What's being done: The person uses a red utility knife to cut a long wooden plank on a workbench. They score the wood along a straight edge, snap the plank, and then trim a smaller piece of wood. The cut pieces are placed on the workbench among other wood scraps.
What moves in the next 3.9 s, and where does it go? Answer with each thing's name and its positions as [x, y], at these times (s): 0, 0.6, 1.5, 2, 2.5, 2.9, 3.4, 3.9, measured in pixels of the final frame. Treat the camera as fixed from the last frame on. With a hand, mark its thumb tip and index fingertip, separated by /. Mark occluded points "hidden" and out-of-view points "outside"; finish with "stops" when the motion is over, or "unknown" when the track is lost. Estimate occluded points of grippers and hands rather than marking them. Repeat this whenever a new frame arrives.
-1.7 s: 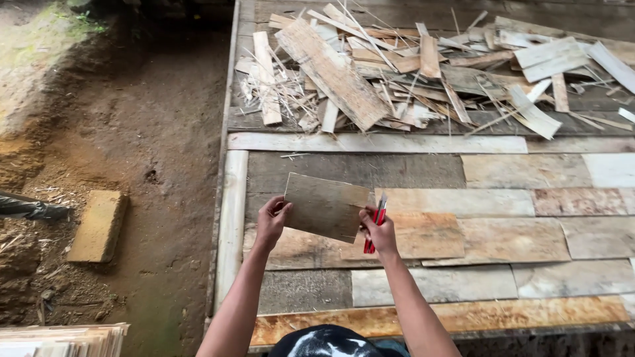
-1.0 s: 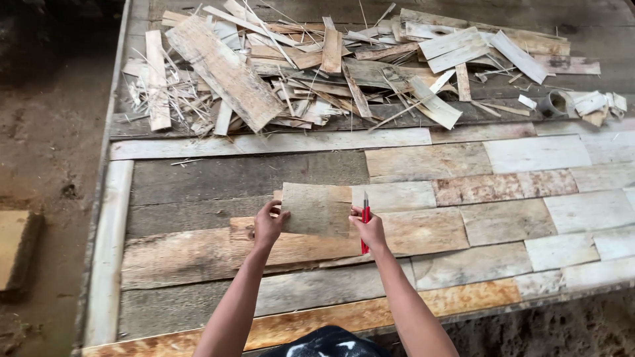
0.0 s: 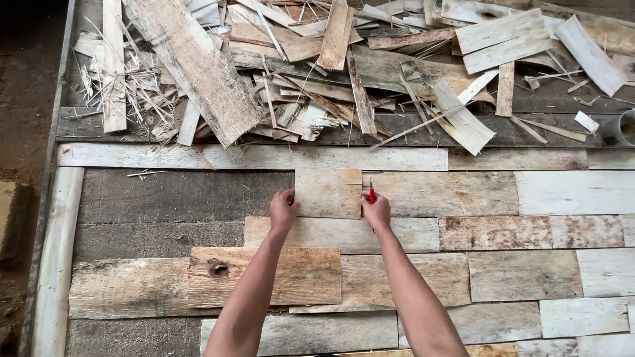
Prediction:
small rectangular wood veneer piece: [327, 193] [330, 194] [259, 267] [157, 305] [93, 301] [72, 304] [101, 248] [129, 225]
red utility knife: [372, 195] [374, 196] [318, 282] [224, 328] [153, 326] [117, 330] [156, 271] [175, 230]
left hand: [298, 204]/[292, 191] [301, 208]/[296, 194] [230, 266]/[213, 242] [129, 289]/[119, 283] [42, 282]/[59, 274] [19, 298]/[44, 274] [76, 243]/[73, 237] [110, 223]/[100, 216]
right hand: [361, 200]/[362, 193] [361, 202]/[363, 195] [296, 273]/[300, 272] [199, 324]/[204, 319] [126, 325]/[134, 318] [89, 326]/[97, 317] [136, 253]/[139, 255] [153, 229]/[156, 222]

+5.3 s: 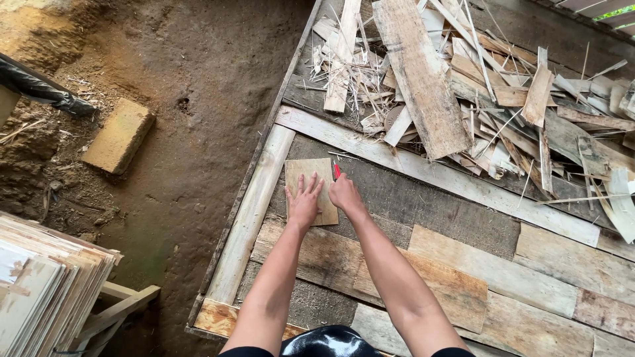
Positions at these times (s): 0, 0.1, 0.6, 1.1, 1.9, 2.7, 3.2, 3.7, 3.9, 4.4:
red utility knife: [337, 173] [336, 172] [336, 188] [339, 195] [339, 206] [342, 232] [355, 218] [343, 172] [340, 168] [335, 171]
thin curved wood sliver: hidden hidden hidden hidden hidden [336, 190] [354, 189] [359, 181] stops
right hand: [332, 184]/[339, 183] [331, 185]/[339, 184] [331, 203]/[340, 202] [333, 208]/[338, 212] [334, 220]/[342, 219] [338, 246]/[345, 244] [347, 231]/[350, 235] [337, 185]/[342, 189] [335, 179]/[340, 183] [328, 183]/[333, 187]

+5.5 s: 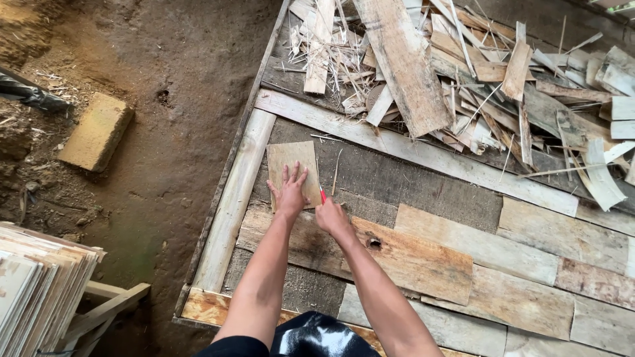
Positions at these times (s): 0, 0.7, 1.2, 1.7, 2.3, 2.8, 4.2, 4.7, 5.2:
small rectangular wood veneer piece: [294, 176] [292, 175] [295, 176] [296, 178] [297, 177] [297, 178] [320, 175] [313, 187] [302, 175]
red utility knife: [322, 196] [325, 218] [344, 181] [329, 180] [359, 142] [327, 186] [353, 188] [344, 215] [351, 181]
thin curved wood sliver: [335, 172] [335, 172] [335, 172] [325, 169] [351, 133] hidden hidden hidden hidden
left hand: [309, 205]/[307, 173] [309, 204]/[307, 173] [310, 204]/[298, 170] [271, 186]/[265, 171] [271, 186]/[266, 179] [275, 189]/[270, 182] [276, 185]/[294, 160] [296, 181]/[298, 174] [291, 172]/[286, 165]
right hand: [315, 214]/[323, 214] [322, 232]/[326, 234] [332, 195]/[340, 196] [322, 192]/[325, 194] [348, 148]/[352, 153] [318, 204]/[324, 200] [335, 186]/[344, 190] [329, 185]/[330, 195] [331, 186]/[340, 182]

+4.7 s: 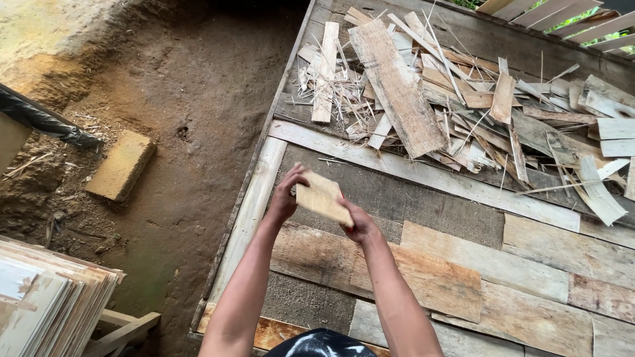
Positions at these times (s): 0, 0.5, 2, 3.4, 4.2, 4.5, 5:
small rectangular wood veneer piece: [322, 197] [313, 187] [305, 193] stops
red utility knife: [351, 222] [357, 192] [341, 190] [324, 171] [328, 182] [329, 172] [324, 172]
left hand: [307, 194]/[309, 186] [302, 184]/[298, 178] [296, 191]/[285, 173] [317, 207]/[319, 182] stops
right hand: [337, 195]/[338, 204] [339, 197]/[347, 194] [326, 198]/[331, 195] [319, 186]/[325, 187] [325, 193]/[328, 197] [324, 185]/[330, 183] [317, 183]/[327, 184]

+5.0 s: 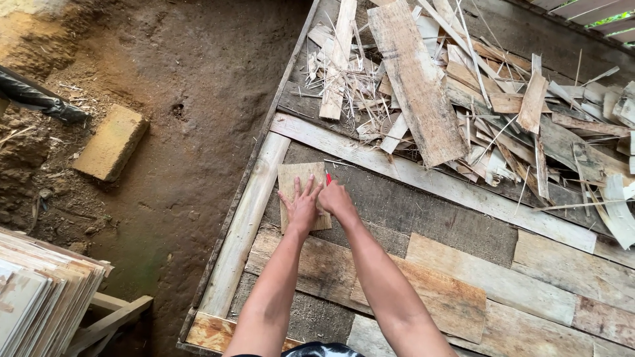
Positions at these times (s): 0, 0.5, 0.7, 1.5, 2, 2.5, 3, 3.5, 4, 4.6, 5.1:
red utility knife: [328, 179] [330, 192] [331, 197] [331, 185] [329, 193] [331, 200] [332, 212] [334, 225] [338, 249] [368, 225] [368, 219]
narrow straight wood offcut strip: hidden hidden hidden hidden hidden hidden hidden hidden [339, 213] [361, 184] [381, 182]
left hand: [318, 214]/[322, 187] [317, 211]/[322, 188] [317, 212]/[322, 188] [316, 213]/[322, 188] [316, 209]/[322, 188] [317, 213]/[321, 187] [318, 214]/[321, 188] [320, 214]/[320, 187] [321, 213]/[318, 185] [322, 217]/[320, 191] [338, 230]/[338, 207]
right hand: [320, 193]/[331, 192] [323, 210]/[334, 202] [322, 218]/[334, 211] [325, 198]/[333, 195] [320, 212]/[332, 205] [321, 220]/[330, 215] [326, 228]/[334, 222] [328, 247]/[335, 237] [332, 266]/[338, 265] [363, 219]/[362, 223] [358, 227]/[359, 228]

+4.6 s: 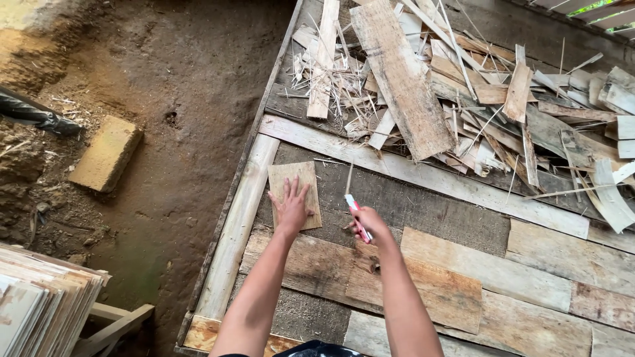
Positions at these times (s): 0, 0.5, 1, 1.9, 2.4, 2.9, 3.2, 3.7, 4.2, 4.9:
small rectangular wood veneer piece: [295, 195] [293, 192] [293, 194] [297, 194] [301, 184] [299, 187] stops
red utility knife: [358, 218] [358, 213] [336, 216] [339, 199] [338, 196] [334, 181] [325, 183] [326, 205] [331, 227] [329, 188]
narrow straight wood offcut strip: [349, 178] [368, 175] stops
left hand: [312, 213]/[308, 187] [328, 225]/[327, 202] [316, 229]/[312, 204] [306, 164]/[309, 154] [316, 209]/[316, 184] [311, 213]/[314, 187] stops
right hand: [353, 213]/[353, 217] [348, 221]/[350, 222] [319, 224]/[326, 220] [322, 204]/[326, 199] [324, 202]/[326, 195] [327, 196]/[333, 196] [321, 197]/[328, 195] [321, 223]/[328, 217] [322, 239]/[332, 238] [324, 201]/[329, 205]

